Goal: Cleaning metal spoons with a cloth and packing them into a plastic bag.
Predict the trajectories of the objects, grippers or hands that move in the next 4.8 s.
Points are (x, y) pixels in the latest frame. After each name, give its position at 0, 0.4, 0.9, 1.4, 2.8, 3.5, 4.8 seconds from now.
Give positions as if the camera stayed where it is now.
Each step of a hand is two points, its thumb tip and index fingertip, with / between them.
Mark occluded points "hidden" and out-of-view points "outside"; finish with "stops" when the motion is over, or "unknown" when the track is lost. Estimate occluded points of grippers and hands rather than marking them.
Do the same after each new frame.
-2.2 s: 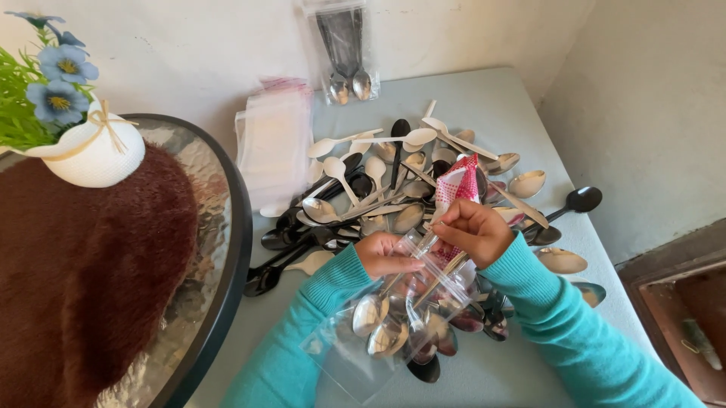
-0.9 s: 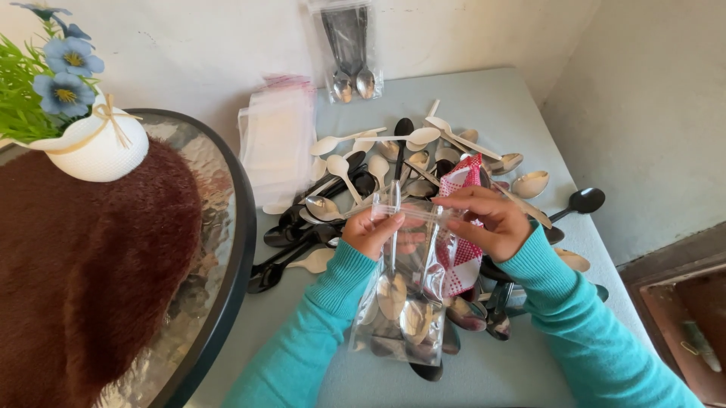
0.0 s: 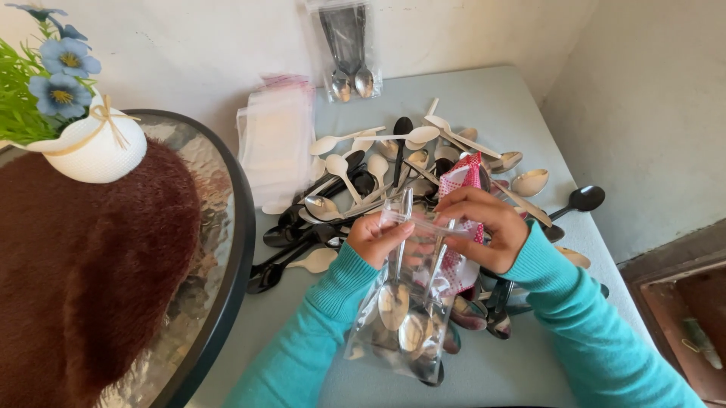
clear zip plastic bag: (406, 292) (409, 283) (406, 283) (410, 295) (391, 314) (395, 317) (404, 315)
metal spoon: (399, 263) (398, 259) (397, 258) (400, 264) (388, 286) (395, 288) (400, 289)
metal spoon: (430, 290) (428, 285) (424, 287) (420, 308) (401, 329) (409, 340) (418, 337)
left hand: (418, 225)/(417, 231) (410, 219)/(412, 220) (407, 217)/(413, 216) (417, 228)/(419, 233) (424, 259)/(425, 256) (428, 259)/(432, 258) (433, 256)/(438, 253)
right hand: (443, 240)/(436, 223) (448, 224)/(445, 204) (443, 223)/(445, 204) (465, 229)/(446, 230) (446, 270)/(418, 275) (461, 276)/(434, 289) (444, 241)/(437, 222)

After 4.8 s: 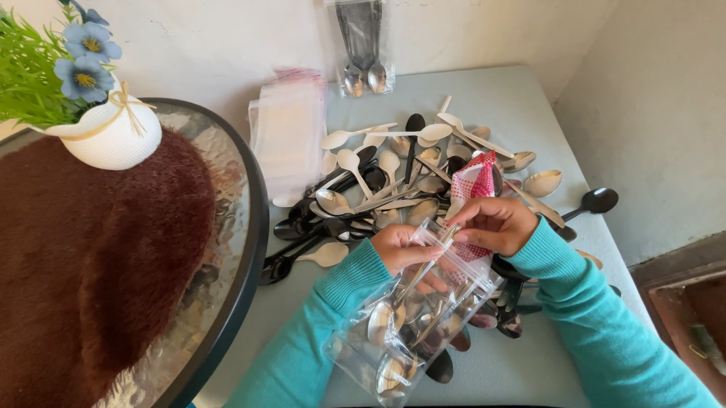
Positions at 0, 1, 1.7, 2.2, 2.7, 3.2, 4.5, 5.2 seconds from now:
clear zip plastic bag: (413, 312) (418, 308) (425, 317) (424, 318) (426, 322) (422, 324) (428, 308) (423, 287)
metal spoon: (410, 286) (417, 289) (424, 292) (426, 296) (426, 301) (408, 302) (410, 305) (408, 289)
metal spoon: (427, 334) (433, 332) (438, 335) (440, 336) (440, 340) (438, 336) (444, 322) (442, 296)
left hand: (444, 253)/(449, 251) (446, 251)/(450, 248) (460, 258)/(460, 255) (459, 241)/(451, 262) (441, 240)/(441, 258) (446, 231)/(457, 253) (452, 256)/(459, 236) (433, 230)/(439, 211)
right hand: (456, 239)/(449, 220) (465, 245)/(458, 226) (463, 258)/(456, 234) (457, 262)/(450, 239) (454, 260)/(448, 245) (444, 270)/(440, 250) (461, 245)/(448, 236) (479, 219)/(474, 222)

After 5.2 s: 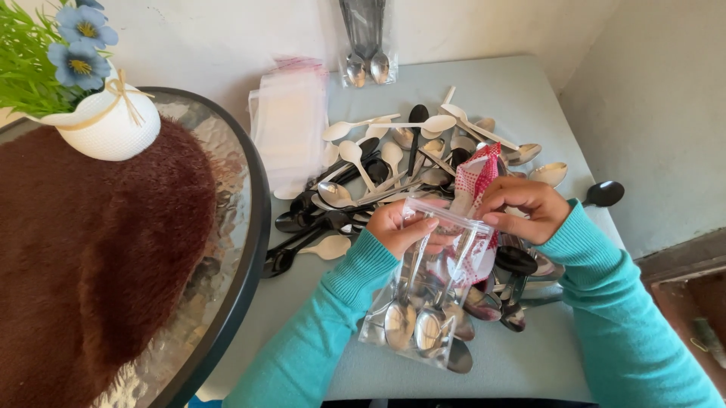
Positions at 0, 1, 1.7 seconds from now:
clear zip plastic bag: (427, 281) (416, 236) (471, 164)
metal spoon: (412, 283) (404, 241) (446, 171)
metal spoon: (446, 290) (441, 232) (482, 176)
left hand: (438, 224)/(443, 205) (394, 187)/(396, 164) (422, 209)/(423, 196)
right hand: (484, 213)/(479, 216) (455, 222)/(449, 219) (501, 174)/(491, 189)

